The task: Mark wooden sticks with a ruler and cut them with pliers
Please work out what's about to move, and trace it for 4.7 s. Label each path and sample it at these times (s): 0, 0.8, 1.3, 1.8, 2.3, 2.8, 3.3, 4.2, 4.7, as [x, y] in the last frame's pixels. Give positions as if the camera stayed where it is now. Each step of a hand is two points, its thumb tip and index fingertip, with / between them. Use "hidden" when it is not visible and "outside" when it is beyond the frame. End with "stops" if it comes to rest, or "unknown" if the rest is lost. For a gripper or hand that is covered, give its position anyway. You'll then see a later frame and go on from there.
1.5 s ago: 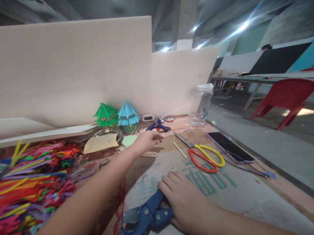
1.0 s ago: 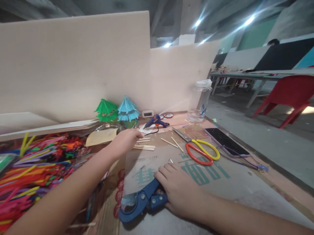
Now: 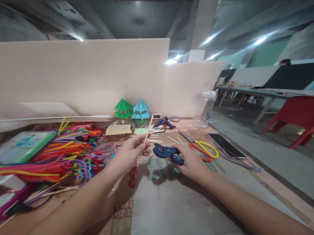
blue cutting pliers: [169, 153] [171, 160] [175, 167] [177, 167] [171, 157] [163, 168] [167, 159] [165, 172] [164, 171]
long wooden stick: [145, 140] [169, 160] [177, 176] [178, 177] [184, 152] [187, 142] [181, 115] [166, 112] [184, 128]
short wooden stick: [180, 140] [180, 140] [180, 140] [180, 140] [180, 140] [184, 132] [189, 121] [185, 115] [183, 129]
left hand: [149, 142]/[151, 138] [154, 160]/[162, 152] [157, 167]/[168, 157] [156, 165]/[167, 158] unknown
right hand: [174, 161]/[170, 150] [180, 161]/[173, 149] [181, 161]/[176, 151] [185, 155]/[180, 148] [180, 164]/[174, 152] [165, 173]/[163, 161] [163, 159]/[164, 160] [168, 166]/[163, 159] [168, 167]/[165, 163]

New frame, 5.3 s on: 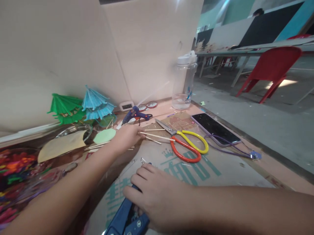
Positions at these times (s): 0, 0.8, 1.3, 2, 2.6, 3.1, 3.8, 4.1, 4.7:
blue cutting pliers: [128, 219] hidden hidden [128, 211] [129, 213] [127, 218] [131, 198] [126, 180] [129, 215]
long wooden stick: [156, 136] [143, 116] [137, 119] [161, 126] [163, 145] [167, 157] [88, 139] [33, 194] outside
short wooden stick: [153, 140] [148, 154] [143, 158] [146, 129] [157, 135] [163, 140] [155, 150] stops
left hand: [143, 135]/[144, 136] [154, 145]/[146, 157] [155, 157]/[139, 164] [145, 134]/[147, 137] [154, 133]/[151, 132] [156, 137]/[157, 140] [74, 173]/[91, 177] outside/[59, 233] outside

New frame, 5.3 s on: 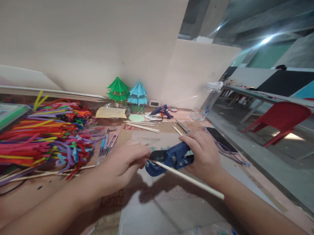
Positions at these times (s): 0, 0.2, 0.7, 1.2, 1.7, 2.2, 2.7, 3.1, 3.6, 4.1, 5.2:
blue cutting pliers: [170, 159] [173, 162] [173, 164] [173, 165] [174, 167] [175, 170] [176, 172] [175, 168] [167, 155] [160, 155] [145, 198]
long wooden stick: [178, 174] [178, 182] [179, 186] [179, 188] [178, 193] [177, 199] [174, 201] [178, 197] [166, 145] [145, 155] [135, 154]
left hand: [142, 158]/[143, 169] [137, 159]/[143, 172] [145, 158]/[146, 174] [149, 160]/[146, 175] [144, 162]/[147, 177] [143, 161]/[150, 176] [141, 165]/[150, 179] [150, 163]/[149, 178] [147, 157]/[155, 130] [145, 161]/[157, 140] [146, 148]/[153, 133]
right hand: [181, 151]/[178, 140] [181, 154]/[180, 143] [184, 152]/[181, 144] [185, 151]/[181, 144] [189, 151]/[182, 146] [185, 147]/[184, 147] [186, 146]/[185, 148] [186, 151]/[183, 149] [172, 158]/[172, 159] [157, 167]/[168, 171] [158, 183]/[153, 173]

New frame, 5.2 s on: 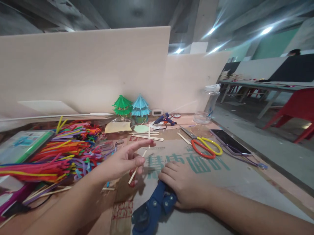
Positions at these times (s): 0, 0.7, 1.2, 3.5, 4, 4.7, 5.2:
blue cutting pliers: [155, 208] [155, 188] [152, 177] hidden hidden [162, 154] [161, 155]
long wooden stick: [139, 164] [162, 144] [176, 136] [177, 126] [182, 136] stops
left hand: [148, 159]/[155, 144] [169, 141]/[171, 128] [182, 134]/[180, 125] [177, 118]/[173, 120] [177, 127]/[175, 129] [143, 120]/[143, 122] [146, 124]/[144, 120]
right hand: [166, 192]/[160, 182] [157, 189]/[154, 174] [155, 180]/[154, 172] unknown

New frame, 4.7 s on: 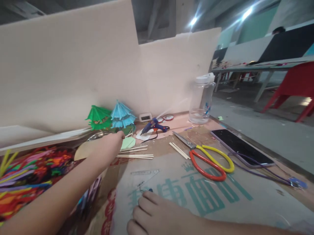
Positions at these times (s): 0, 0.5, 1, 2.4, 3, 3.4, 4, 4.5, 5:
blue cutting pliers: [149, 192] [148, 192] outside [156, 202] outside outside outside outside outside
long wooden stick: hidden hidden hidden [133, 208] outside hidden hidden hidden hidden
left hand: [123, 138]/[123, 140] [131, 138]/[129, 133] [133, 161]/[131, 154] [100, 225]/[111, 234] outside outside unknown
right hand: [131, 226]/[137, 227] [129, 227]/[134, 228] outside [174, 202]/[163, 190] [175, 226]/[170, 213] [180, 224]/[170, 217] outside/[171, 234] outside outside

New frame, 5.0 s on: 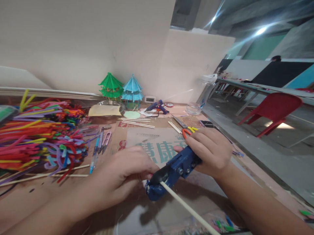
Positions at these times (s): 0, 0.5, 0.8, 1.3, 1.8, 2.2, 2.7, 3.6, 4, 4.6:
blue cutting pliers: [174, 171] [174, 176] [174, 178] [174, 178] [172, 171] [158, 158] [155, 156] [143, 174] [134, 172] [139, 161]
long wooden stick: [179, 200] [176, 204] [174, 204] [175, 203] [182, 194] [149, 155] [139, 160] [118, 150] [125, 121] hidden
left hand: [146, 171]/[149, 190] [150, 175]/[155, 193] [147, 176]/[153, 195] [148, 175]/[154, 193] [146, 172]/[149, 186] [145, 168]/[158, 142] [140, 168]/[153, 139] [132, 137]/[134, 117] [134, 113]/[134, 113] unknown
right hand: [180, 144]/[181, 145] [181, 143]/[181, 145] [180, 144]/[181, 146] [181, 144]/[181, 145] [179, 148]/[179, 148] [164, 163]/[163, 160] [154, 168]/[160, 170] [157, 171]/[154, 161] [147, 167]/[145, 158] [143, 162]/[143, 156]

